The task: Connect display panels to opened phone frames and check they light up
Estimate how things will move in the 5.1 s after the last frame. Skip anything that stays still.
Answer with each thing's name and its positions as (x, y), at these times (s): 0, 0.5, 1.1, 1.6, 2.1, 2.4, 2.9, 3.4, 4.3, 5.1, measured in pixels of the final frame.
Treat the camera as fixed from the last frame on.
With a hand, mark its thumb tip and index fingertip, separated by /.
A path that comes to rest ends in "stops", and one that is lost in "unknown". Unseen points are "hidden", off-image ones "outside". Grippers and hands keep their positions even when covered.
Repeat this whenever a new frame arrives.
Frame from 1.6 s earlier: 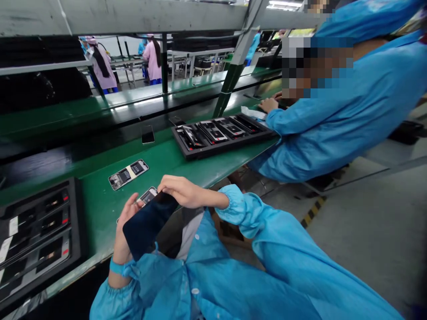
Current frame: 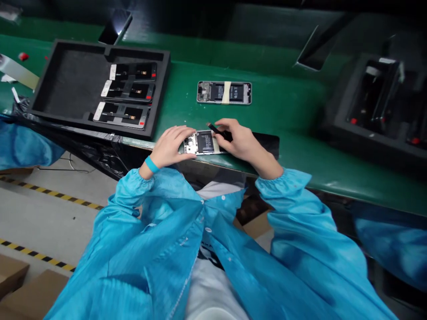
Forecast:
left hand: (199, 159)/(195, 131) (197, 159)/(196, 133) (194, 159)/(196, 136) (193, 158)/(198, 140) (192, 157)/(198, 140) (192, 156)/(198, 140) (192, 158)/(193, 126) (193, 158)/(194, 125) (220, 158)/(236, 122) (215, 152)/(232, 124)
right hand: (215, 136)/(209, 125) (208, 142)/(203, 139) (209, 140)/(204, 138) (209, 140)/(205, 139) (209, 140)/(205, 139) (209, 141)/(204, 139) (199, 145)/(193, 137) (194, 147)/(192, 144) (244, 160)/(243, 125) (283, 151)/(284, 121)

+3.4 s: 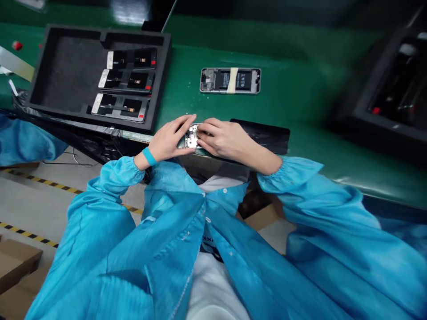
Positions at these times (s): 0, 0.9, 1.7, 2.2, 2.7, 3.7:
black phone display panel: (262, 136) (257, 139) (259, 136) (253, 139) (249, 139) (247, 131)
left hand: (195, 152)/(196, 117) (223, 153)/(241, 114) (218, 146)/(237, 116) (209, 147)/(226, 114) (200, 145)/(218, 118) (197, 131)/(194, 129)
right hand: (196, 141)/(194, 138) (248, 154)/(249, 117) (292, 145)/(295, 112) (286, 137)/(290, 116) (266, 148)/(274, 120) (261, 139)/(254, 135)

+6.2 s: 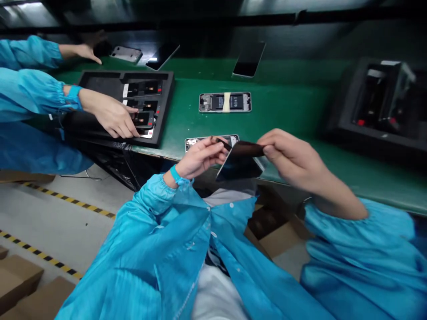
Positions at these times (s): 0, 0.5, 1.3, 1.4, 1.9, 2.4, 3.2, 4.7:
black phone display panel: (242, 161) (244, 143) (254, 142) (254, 142) (254, 142) (254, 142) (249, 144) (252, 147)
opened phone frame with battery: (212, 145) (212, 145) (205, 148) (204, 148) (206, 149) (203, 150) (222, 149) (216, 151)
left hand: (225, 143)/(226, 143) (203, 137)/(204, 143) (196, 157)/(197, 144) (196, 157)/(198, 144) (194, 156)/(200, 148) (191, 154)/(200, 145) (205, 160)/(216, 132) (214, 159)/(226, 130)
right hand: (261, 150)/(257, 156) (237, 134)/(237, 128) (207, 148)/(202, 146) (207, 148)/(203, 146) (207, 148)/(203, 146) (204, 149)/(197, 145) (243, 159)/(241, 129) (303, 157)/(290, 111)

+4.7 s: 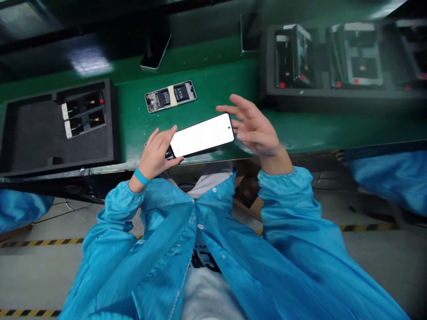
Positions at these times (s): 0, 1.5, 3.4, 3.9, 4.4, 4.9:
black phone display panel: (202, 136) (200, 137) (120, 133) (101, 143) (88, 151) (87, 153)
black phone display panel: hidden hidden hidden hidden outside (174, 182)
left hand: (179, 155)/(177, 126) (170, 159)/(171, 136) (103, 135)/(92, 120) unknown
right hand: (238, 135)/(222, 93) (209, 148)/(200, 119) (178, 123)/(173, 106) (334, 56)/(372, 66) outside (190, 170)/(190, 170)

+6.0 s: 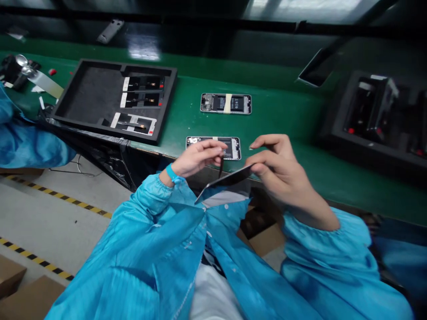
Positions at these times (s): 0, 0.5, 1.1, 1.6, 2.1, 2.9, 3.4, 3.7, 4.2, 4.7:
black phone display panel: (225, 183) (245, 142) (250, 145) (250, 145) (250, 145) (250, 145) (252, 146) (247, 145) (246, 147) (244, 149)
left hand: (225, 150)/(224, 149) (202, 139)/(205, 138) (190, 145)/(193, 139) (192, 151)/(197, 143) (192, 151)/(197, 142) (194, 154)/(200, 147) (194, 148)/(198, 132) (207, 162)/(213, 133) (205, 160)/(218, 132) (221, 168)/(232, 129)
right hand: (250, 166)/(241, 166) (245, 134)/(248, 129) (205, 149)/(200, 144) (207, 148)/(199, 140) (206, 148)/(201, 147) (205, 149)/(200, 148) (221, 151)/(218, 138) (232, 155)/(238, 126) (235, 161)/(238, 134) (229, 161)/(232, 134)

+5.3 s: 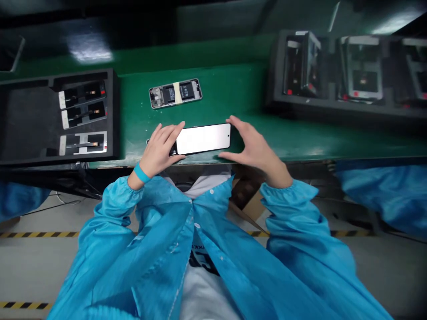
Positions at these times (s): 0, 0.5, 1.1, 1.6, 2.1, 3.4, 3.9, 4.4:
black phone display panel: (204, 139) (203, 140) (204, 140) (202, 140) (198, 137) (81, 142) (77, 144) (77, 144)
black phone display panel: hidden hidden hidden hidden hidden (426, 26) (200, 163) (201, 139)
left hand: (185, 156)/(183, 124) (176, 156)/(176, 123) (168, 157)/(170, 125) (164, 150)/(164, 141) (165, 145)/(166, 137) (84, 143)/(67, 113) (182, 155)/(195, 144) (165, 136)/(160, 131)
right hand: (220, 153)/(226, 117) (215, 156)/(230, 108) (215, 156)/(222, 114) (214, 154)/(220, 116) (217, 144)/(212, 137) outside (210, 143)/(210, 149) (208, 122)/(215, 128)

